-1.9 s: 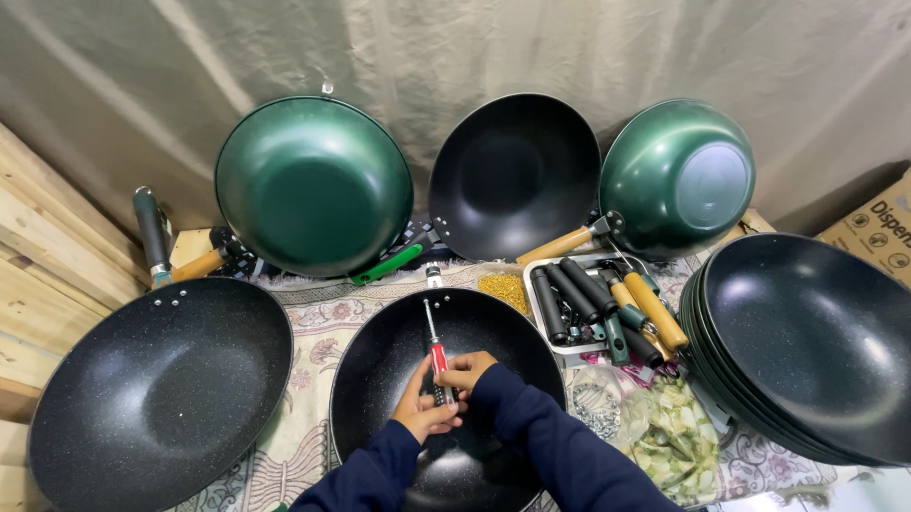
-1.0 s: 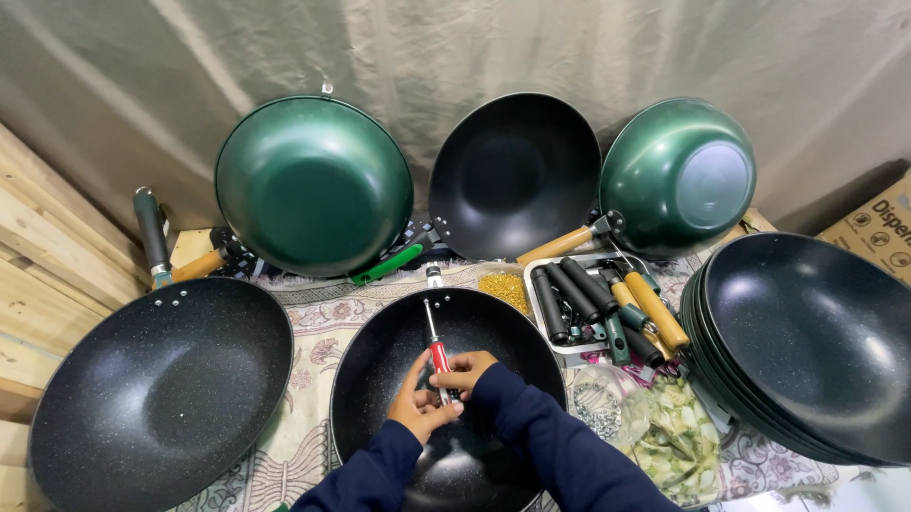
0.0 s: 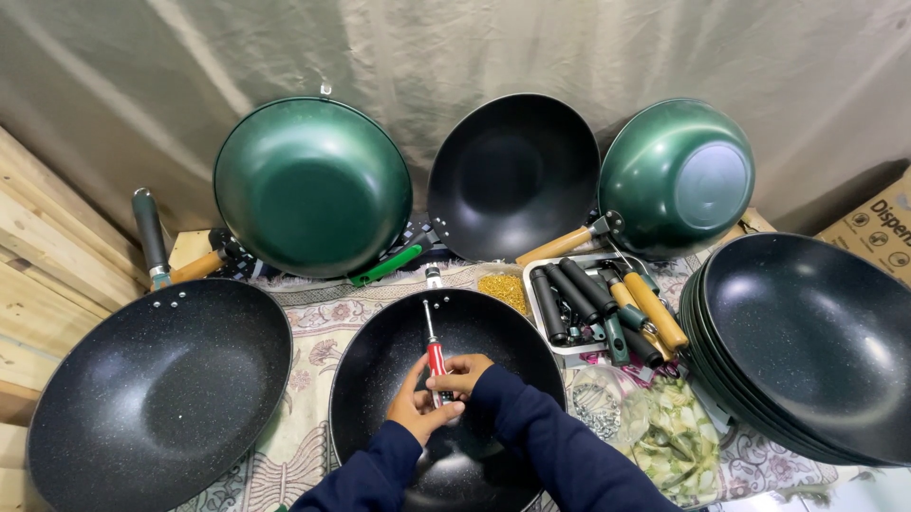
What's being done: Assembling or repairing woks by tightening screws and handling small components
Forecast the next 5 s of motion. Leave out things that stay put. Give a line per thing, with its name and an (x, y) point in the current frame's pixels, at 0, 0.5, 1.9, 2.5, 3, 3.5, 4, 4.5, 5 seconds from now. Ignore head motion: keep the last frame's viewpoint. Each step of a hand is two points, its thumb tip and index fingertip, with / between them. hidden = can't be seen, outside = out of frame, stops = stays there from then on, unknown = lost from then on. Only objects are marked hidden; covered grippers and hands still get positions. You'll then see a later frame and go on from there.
right hand: (427, 382)/(432, 381) (429, 389)/(437, 384) (439, 399)/(443, 389) (439, 395)/(443, 393) stops

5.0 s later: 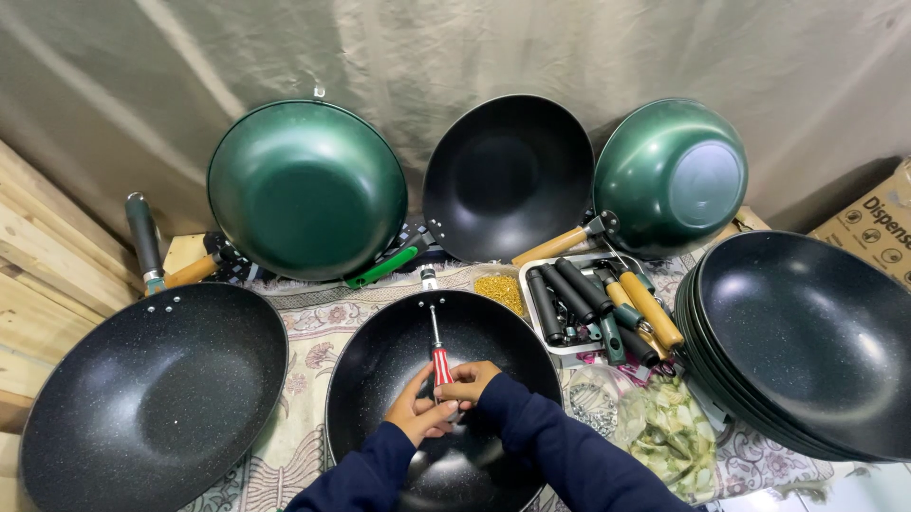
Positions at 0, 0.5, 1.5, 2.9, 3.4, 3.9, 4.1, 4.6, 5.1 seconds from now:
right hand: (435, 390)/(437, 389) (434, 392)/(434, 385) (438, 387)/(440, 385) (440, 385)/(437, 382) (439, 382)/(440, 382) (440, 382)/(438, 372) stops

